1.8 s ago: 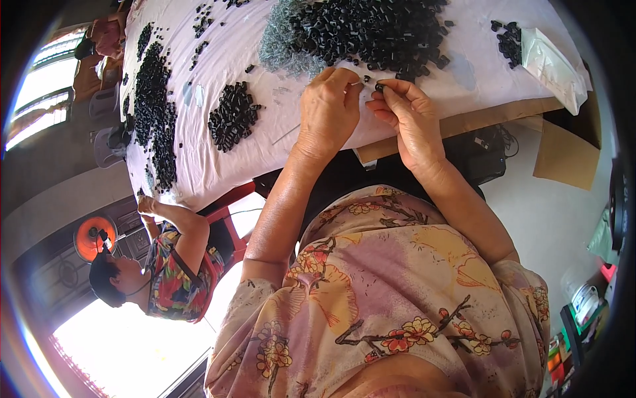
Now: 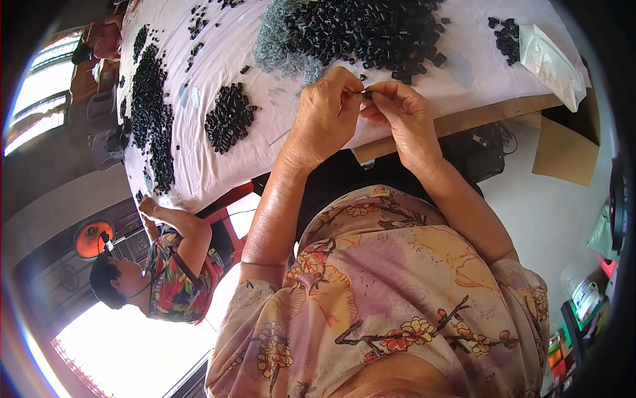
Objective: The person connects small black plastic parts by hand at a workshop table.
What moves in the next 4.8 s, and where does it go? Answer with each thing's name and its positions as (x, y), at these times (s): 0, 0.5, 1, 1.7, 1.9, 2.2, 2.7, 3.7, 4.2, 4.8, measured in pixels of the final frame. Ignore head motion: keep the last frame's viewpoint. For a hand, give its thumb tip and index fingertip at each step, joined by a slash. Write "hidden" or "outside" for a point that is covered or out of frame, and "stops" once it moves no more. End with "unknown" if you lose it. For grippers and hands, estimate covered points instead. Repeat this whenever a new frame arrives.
small black plastic part: (368, 96) (366, 99) (369, 94) (362, 105) (359, 108) (359, 112) (264, 97) hidden hidden hidden
small black plastic part: hidden hidden hidden hidden hidden hidden hidden (366, 69) (367, 83) (380, 87)
left hand: (353, 95)/(355, 91) (352, 101)/(355, 98) (358, 97)/(357, 94) (369, 117)/(371, 97) (369, 122)/(371, 102) (367, 123)/(366, 104) (274, 102)/(264, 93) (363, 75)/(362, 66) (359, 84)/(362, 78) (315, 87)/(318, 80)
right hand: (375, 94)/(368, 92) (371, 98)/(366, 96) (373, 95)/(367, 92) (368, 99)/(365, 80) (364, 102)/(362, 83) (362, 106)/(359, 86) (397, 79)/(391, 78) (393, 83)/(393, 69) (386, 84)/(383, 77) (384, 84)/(377, 79)

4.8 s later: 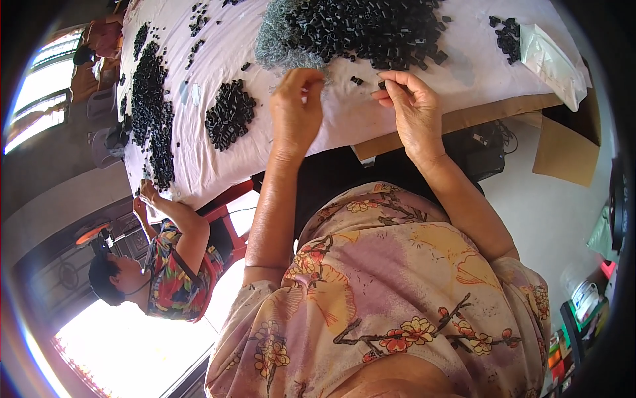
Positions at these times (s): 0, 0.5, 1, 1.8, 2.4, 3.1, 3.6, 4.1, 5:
small black plastic part: (357, 81) (357, 81) (357, 81) (357, 81) (357, 81) (352, 90) (370, 84) stops
left hand: (317, 84)/(320, 77) (322, 97)/(320, 95) (319, 101)/(318, 95) (360, 94)/(361, 81) (347, 82)/(346, 78) (351, 94)/(350, 86) (363, 88)/(366, 80) (363, 90)/(368, 83) (359, 92)/(364, 85)
right hand: (385, 81)/(379, 77) (384, 83)/(378, 78) (385, 81)/(378, 78) (376, 88)/(367, 84) (384, 82)/(375, 79) (382, 83)/(375, 79) (381, 84)/(373, 81) (379, 87)/(373, 85) (378, 87)/(371, 86)

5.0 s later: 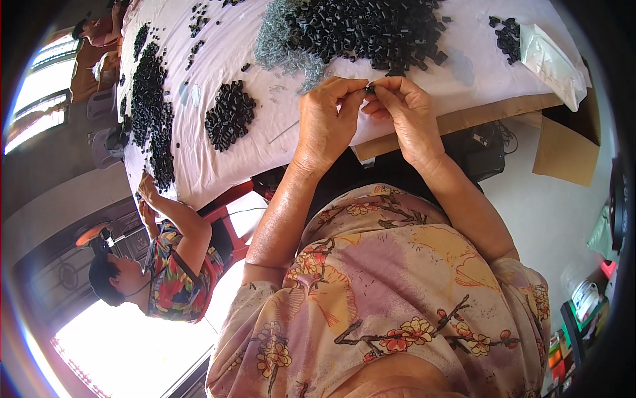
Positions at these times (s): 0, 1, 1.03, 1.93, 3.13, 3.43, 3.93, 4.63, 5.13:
left hand: (358, 93)/(363, 86) (358, 87)/(360, 82) (358, 88)/(361, 82) (352, 93)/(353, 78) (354, 93)/(357, 82) (352, 94)/(354, 74) (358, 93)/(360, 72) (358, 89)/(365, 80) (357, 92)/(358, 83)

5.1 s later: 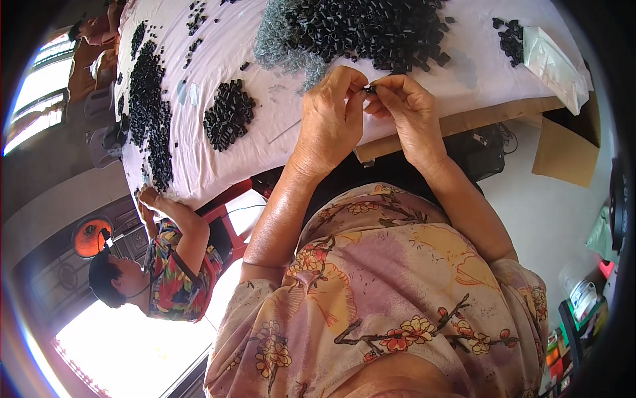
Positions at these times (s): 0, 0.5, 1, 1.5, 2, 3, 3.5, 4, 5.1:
small black plastic part: (372, 90) (369, 92) (368, 93) (369, 95) (373, 90) (327, 91) (252, 100) hidden hidden
small black plastic part: (368, 90) (367, 92) (366, 93) (367, 95) (371, 90) (325, 91) (251, 101) hidden hidden
left hand: (359, 93)/(360, 83) (358, 98)/(359, 88) (356, 96)/(356, 90) (356, 98)/(360, 99) (365, 97)/(365, 91) (331, 97)/(322, 86) (256, 105)/(249, 96) (291, 84)/(291, 69) (318, 78)/(321, 61)

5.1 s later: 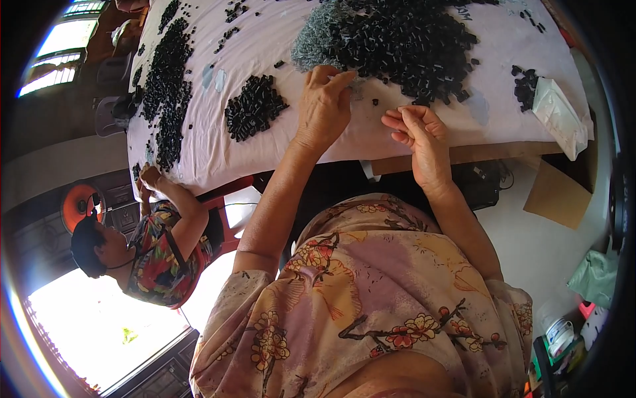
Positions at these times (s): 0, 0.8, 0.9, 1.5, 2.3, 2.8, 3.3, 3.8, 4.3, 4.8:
small black plastic part: hidden hidden hidden hidden hidden hidden (389, 104) (391, 104) (400, 111) (401, 109)
left hand: (346, 91)/(353, 76) (390, 71)/(398, 49) (395, 72)/(407, 50) (382, 89)/(398, 75) (365, 88)/(375, 83) (372, 101)/(377, 95) (384, 108)/(385, 101) (383, 109)/(382, 101) (368, 106)/(373, 98) (346, 110)/(344, 107)
right hand: (407, 111)/(400, 110) (407, 112)/(401, 109) (411, 109)/(405, 107) (417, 106)/(413, 105) (417, 106)/(413, 102) (417, 107)/(412, 101) (415, 106)/(409, 103) (403, 112)/(396, 106) stops

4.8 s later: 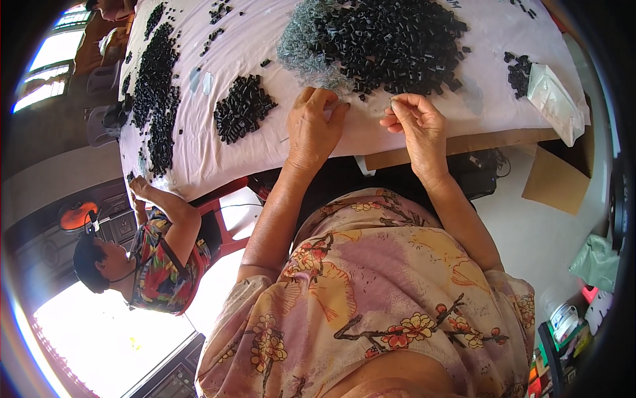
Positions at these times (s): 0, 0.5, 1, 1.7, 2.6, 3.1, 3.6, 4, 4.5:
small black plastic part: (393, 101) (392, 102) (389, 104) (382, 108) (388, 102) (387, 103) (386, 105) stops
small black plastic part: (362, 98) (362, 98) (362, 98) hidden (361, 98) (367, 100) (381, 101) (383, 103) (384, 107)
left hand: (336, 106)/(334, 103) (331, 104)/(331, 103) (338, 108)/(340, 101) (372, 107)/(375, 95) (357, 99)/(358, 97) (362, 102)/(361, 98) (377, 102)/(374, 98) (376, 105)/(376, 100) (376, 107)/(378, 104)
right hand: (395, 104)/(391, 101) (393, 105)/(386, 98) (392, 105)/(386, 98) (388, 110)/(378, 101) (394, 105)/(387, 98) (391, 105)/(385, 99) (391, 108)/(385, 103) (390, 108)/(387, 105) (390, 110)/(386, 109)

